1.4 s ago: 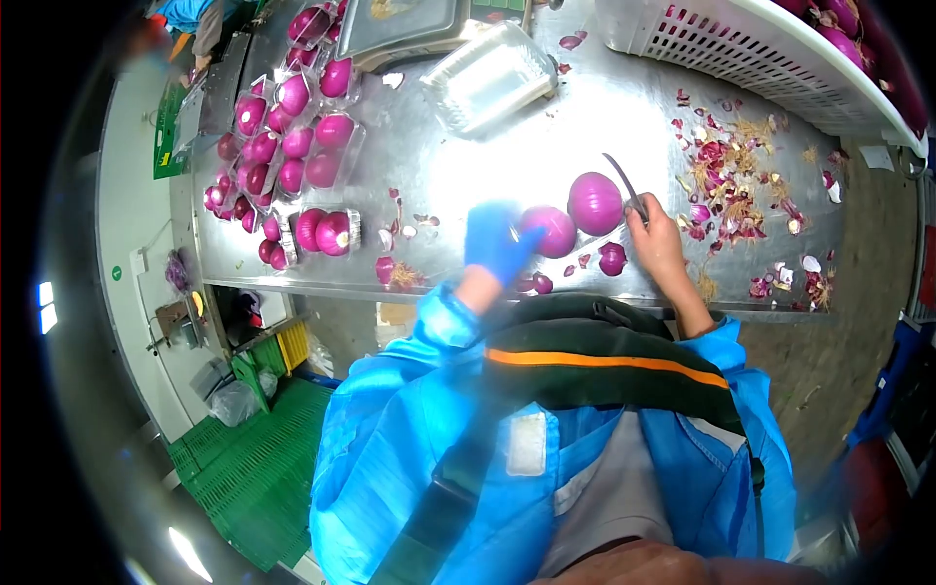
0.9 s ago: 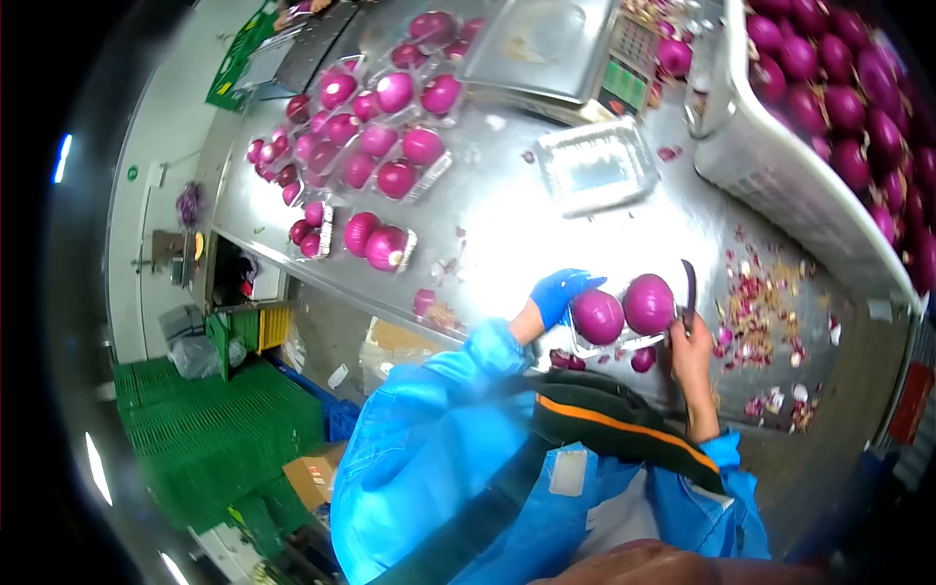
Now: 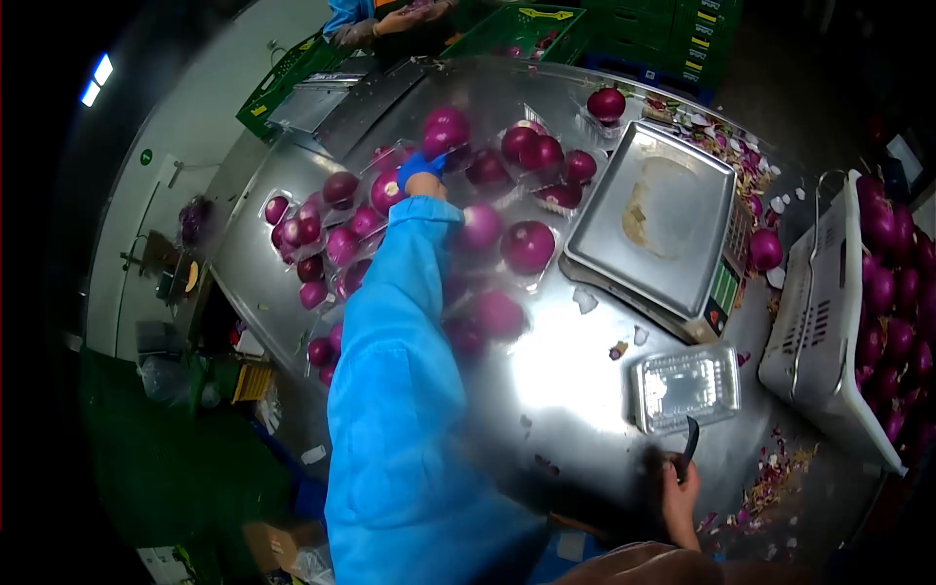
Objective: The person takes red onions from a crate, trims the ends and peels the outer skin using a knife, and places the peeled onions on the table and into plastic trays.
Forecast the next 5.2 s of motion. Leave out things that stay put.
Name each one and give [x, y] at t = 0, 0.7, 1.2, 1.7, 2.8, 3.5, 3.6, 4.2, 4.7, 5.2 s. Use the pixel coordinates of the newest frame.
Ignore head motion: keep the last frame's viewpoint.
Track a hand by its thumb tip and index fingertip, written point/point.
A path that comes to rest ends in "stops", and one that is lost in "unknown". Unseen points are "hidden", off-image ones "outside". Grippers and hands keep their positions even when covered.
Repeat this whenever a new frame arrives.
curved knife: [687, 450] [681, 440] [719, 465] [736, 506] [776, 511] [798, 538] [795, 541] [803, 534] [778, 545] [772, 542]
peeled red onion: [442, 143] [454, 132] [508, 135] [508, 135] hidden hidden hidden hidden hidden hidden
peeled red onion: [448, 124] [437, 120] [492, 124] [492, 124] hidden hidden hidden hidden hidden hidden
clear plastic tray: [448, 151] [447, 139] [497, 138] [497, 138] hidden hidden hidden hidden hidden hidden
clear plastic tray: [686, 388] [686, 388] [699, 388] [697, 394] [721, 539] stops
stack of clear plastic trays: [686, 392] [686, 392] [701, 392] [710, 405] stops
large red onion with roots: hidden hidden hidden [890, 241] [898, 246] [796, 535] [793, 538] [785, 531] [784, 534] [773, 550]
left hand: [442, 163]/[423, 162] [452, 137]/[435, 138] [694, 427]/[710, 391] [691, 446]/[681, 440] [903, 275]/[893, 224] [778, 553]/[823, 510] [773, 559]/[818, 514] [778, 558]/[797, 499] [785, 551]/[790, 520] [778, 563]/[783, 525]
right hand: [667, 461]/[665, 457] [664, 447]/[662, 444] [699, 466]/[692, 472] [725, 507]/[717, 507] [765, 514]/[763, 510] [791, 551]/[811, 538] [793, 549]/[806, 543] [790, 552]/[805, 526] [775, 552]/[793, 541] [773, 547]/[788, 534]

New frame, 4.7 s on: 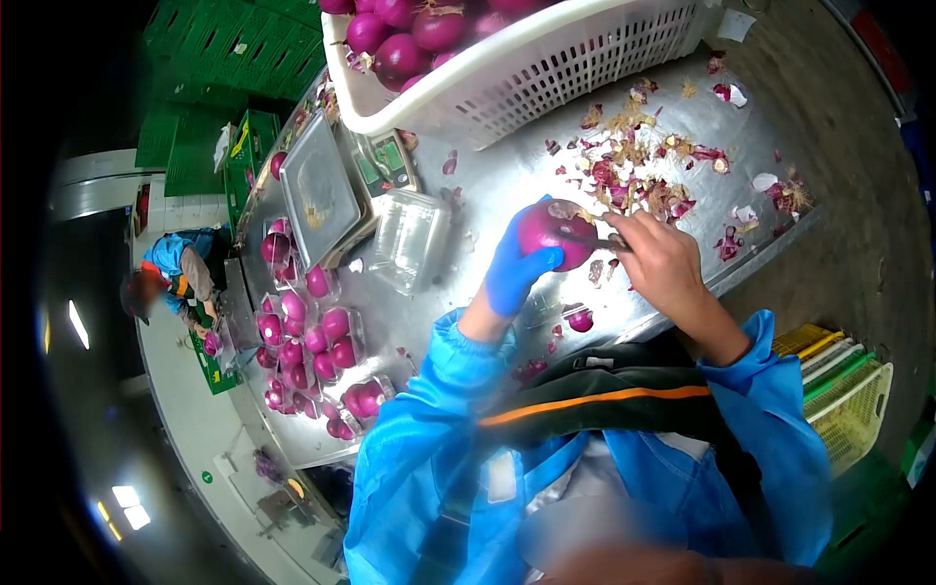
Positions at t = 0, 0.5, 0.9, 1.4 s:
curved knife: [597, 243] [602, 243] [608, 234] [651, 200]
large red onion with roots: [557, 235] [568, 263] [562, 253] [618, 235]
left hand: [560, 255]/[570, 209] [558, 278]/[570, 222] [565, 284]/[554, 208] [629, 267]/[612, 191]

